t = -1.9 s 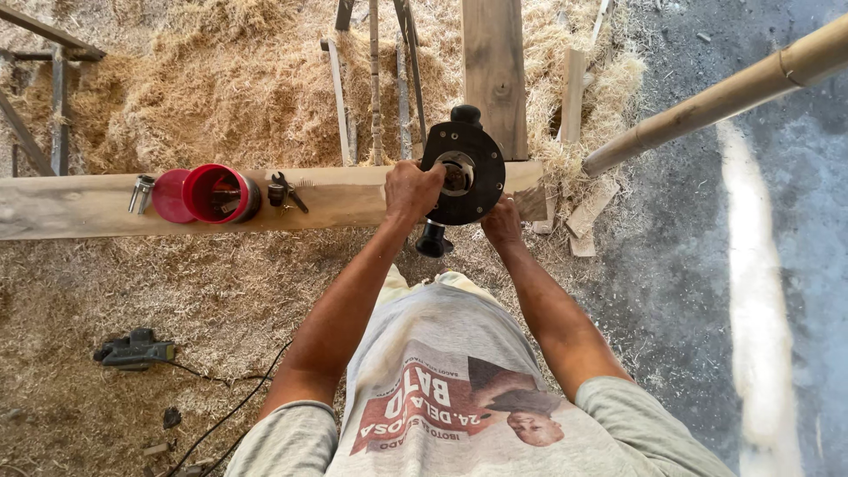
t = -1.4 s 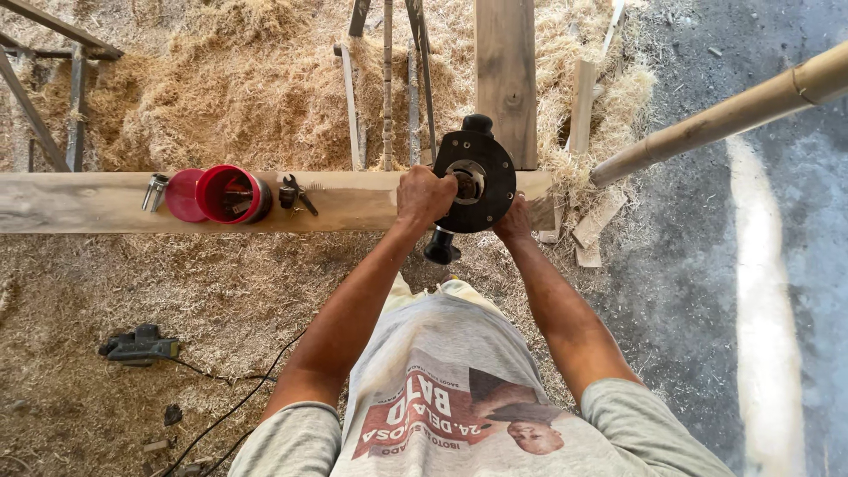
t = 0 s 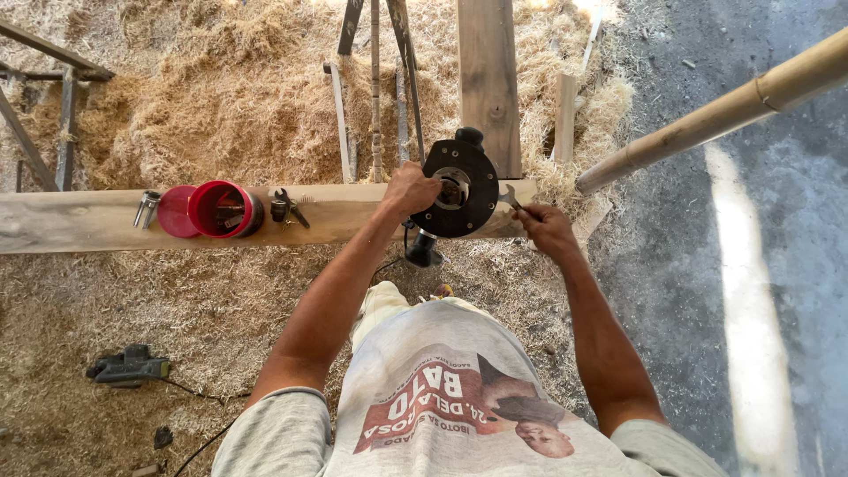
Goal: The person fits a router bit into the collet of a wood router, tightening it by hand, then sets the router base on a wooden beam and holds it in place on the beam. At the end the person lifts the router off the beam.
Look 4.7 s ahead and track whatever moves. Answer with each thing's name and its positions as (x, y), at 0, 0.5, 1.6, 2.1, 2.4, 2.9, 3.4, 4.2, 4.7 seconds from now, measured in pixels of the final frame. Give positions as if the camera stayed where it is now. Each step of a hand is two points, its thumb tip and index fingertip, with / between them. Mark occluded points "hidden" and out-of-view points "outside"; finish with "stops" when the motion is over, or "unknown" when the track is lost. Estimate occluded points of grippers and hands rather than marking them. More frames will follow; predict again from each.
wood router with black base: (458, 189) (455, 196) (453, 200) (454, 200) (455, 200) (456, 202) (460, 204) (485, 209) (492, 217)
silver open-end wrench: (519, 205) (505, 207) (501, 197) hidden hidden hidden hidden hidden hidden
router bit: (449, 191) (449, 196) (447, 200) (446, 203) (447, 203) (448, 204) (451, 206) (477, 209) (484, 215)
left hand: (436, 182)/(432, 189) (437, 189)/(430, 196) (432, 197)/(429, 195) (433, 197)/(430, 198) (431, 198)/(427, 199) (432, 200)/(428, 200) (439, 200)/(436, 202) (464, 201)/(457, 203) (469, 208)/(464, 209)
right hand: (517, 209)/(509, 216) (494, 205)/(487, 204) (495, 199)/(491, 202) (473, 195)/(470, 200) (481, 195)/(472, 198) (482, 213)/(475, 209) (473, 230)/(480, 216) (486, 241)/(489, 251) (488, 251)/(488, 251)

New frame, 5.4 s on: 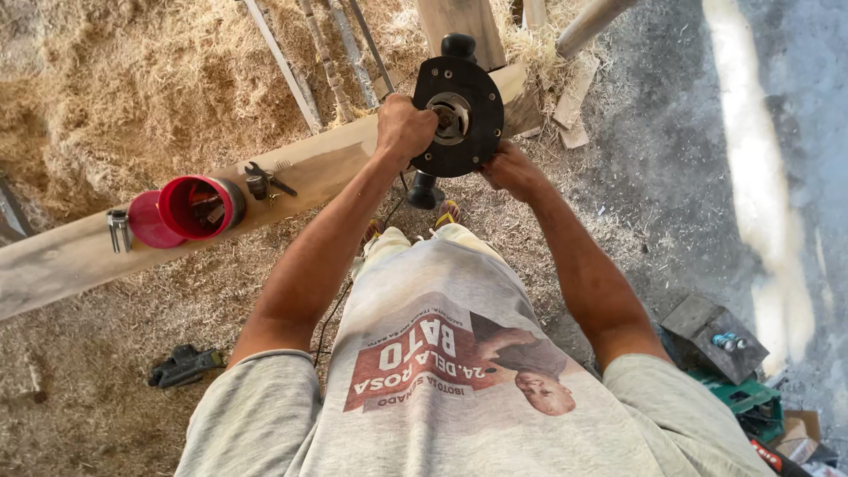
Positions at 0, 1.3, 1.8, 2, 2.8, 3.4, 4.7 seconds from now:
wood router with black base: (454, 118) (425, 119) (426, 123) (428, 124) (429, 121) (432, 122) (451, 126)
router bit: (444, 118) (420, 122) (419, 127) (421, 127) (421, 124) (424, 125) (442, 128)
left hand: (427, 115)/(419, 119) (402, 117)/(393, 116) (403, 122)/(394, 123) (405, 122)/(392, 119) (406, 121)/(393, 120) (405, 121)/(397, 123) (427, 128)/(423, 128)
right hand: (475, 155)/(466, 163) (445, 109)/(453, 122) (447, 114)/(453, 125) (451, 111)/(457, 121) (468, 141)/(469, 138) (471, 136)/(475, 157) (471, 160)/(476, 176)

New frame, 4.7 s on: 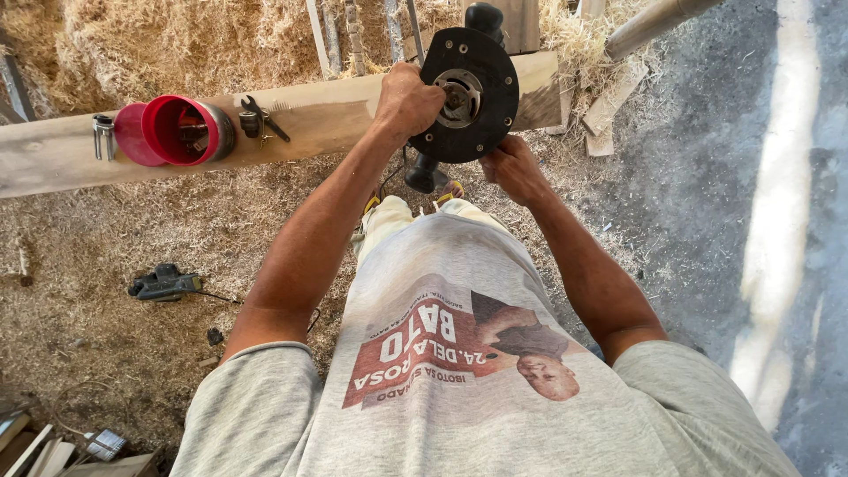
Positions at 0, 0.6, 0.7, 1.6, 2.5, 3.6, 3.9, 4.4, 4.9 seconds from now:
wood router with black base: (465, 98) (478, 103) (480, 105) (494, 107) (488, 94) (513, 113) (508, 111) (505, 120) (503, 112)
silver open-end wrench: hidden hidden hidden hidden (532, 137) (563, 151) (558, 145) (557, 152) (569, 105)
router bit: (453, 98) (467, 104) (469, 105) (484, 106) (481, 93) (508, 112) (501, 108) (499, 118) (495, 110)
left hand: (436, 94)/(434, 93) (450, 96)/(447, 95) (452, 100)/(449, 98) (468, 97)/(462, 94) (453, 84)/outside (488, 128)/(542, 50) (486, 115)/(522, 78) (487, 123)/(510, 79) (484, 115)/(500, 85)
right hand: (479, 142)/(480, 161) (481, 160)/(473, 166) (483, 164)/(473, 169) (490, 161)/(486, 159) (521, 134)/(507, 136) (543, 149)/(541, 134) (535, 144)/(533, 130) (538, 153)/(535, 145) (544, 102)/(535, 101)

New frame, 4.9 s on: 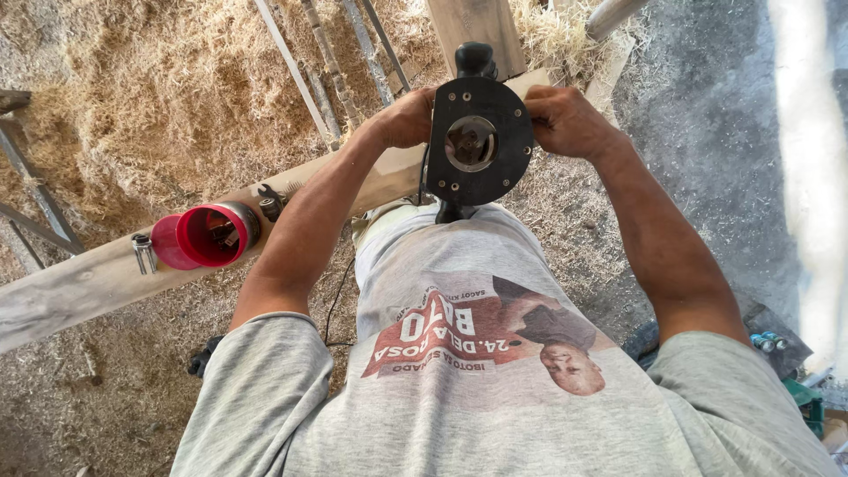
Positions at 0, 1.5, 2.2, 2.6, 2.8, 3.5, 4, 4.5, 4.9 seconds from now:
wood router with black base: (477, 142) (469, 146) (474, 145) (482, 145) (488, 141) (520, 138) (531, 111) (522, 97) (522, 97)
silver open-end wrench: (538, 121) (530, 133) hidden hidden hidden hidden hidden (693, 29) (307, 133)
router bit: (469, 142) (463, 146) (466, 144) (471, 144) (475, 142) (500, 142) (512, 116) (508, 106) hidden
left hand: (459, 150)/(467, 117) (456, 158)/(466, 116) (461, 155)/(468, 119) (464, 156)/(472, 114) (467, 156)/(476, 115) (484, 154)/(492, 104) (503, 123)/(514, 61) (462, 94)/(452, 40) (367, 124)/(375, 114)
right hand: (514, 123)/(504, 124) (508, 135)/(493, 132) (492, 164)/(509, 123) (495, 158)/(513, 132) (491, 150)/(516, 138) (522, 154)/(548, 139) (531, 114)/(553, 102) (671, 33)/(674, 42) (382, 145)/(365, 121)

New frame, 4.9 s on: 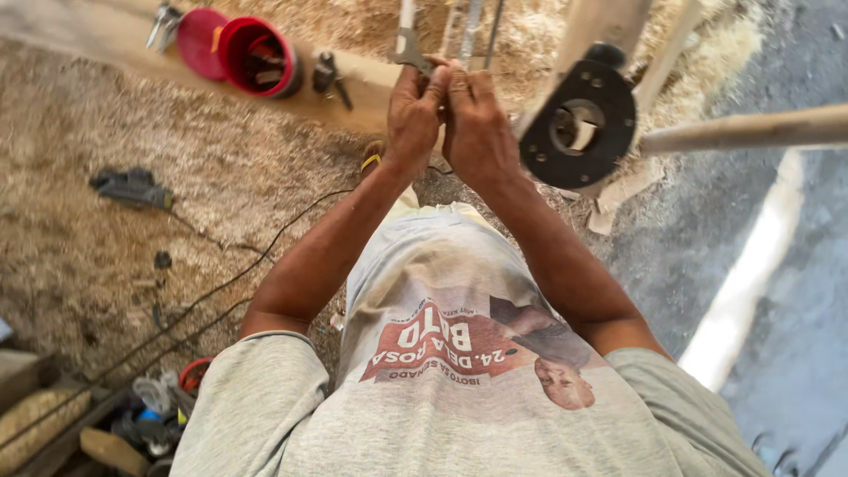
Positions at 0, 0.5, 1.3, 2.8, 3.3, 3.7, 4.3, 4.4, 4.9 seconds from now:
wood router with black base: (578, 126) (578, 126) (566, 137) (585, 170) (601, 153) (609, 144) (590, 126) (587, 125) (582, 128)
silver open-end wrench: (408, 37) (331, 57) (244, 79) stops
left hand: (442, 72)/(452, 70) (293, 79)/(281, 75) (497, 136)/(502, 190) unknown
right hand: (442, 97)/(443, 69) (392, 140)/(403, 104) (555, 63)/(602, 76) (530, 172)/(526, 171) (519, 177)/(518, 177) (522, 183)/(520, 171) (523, 181)/(516, 182) stops

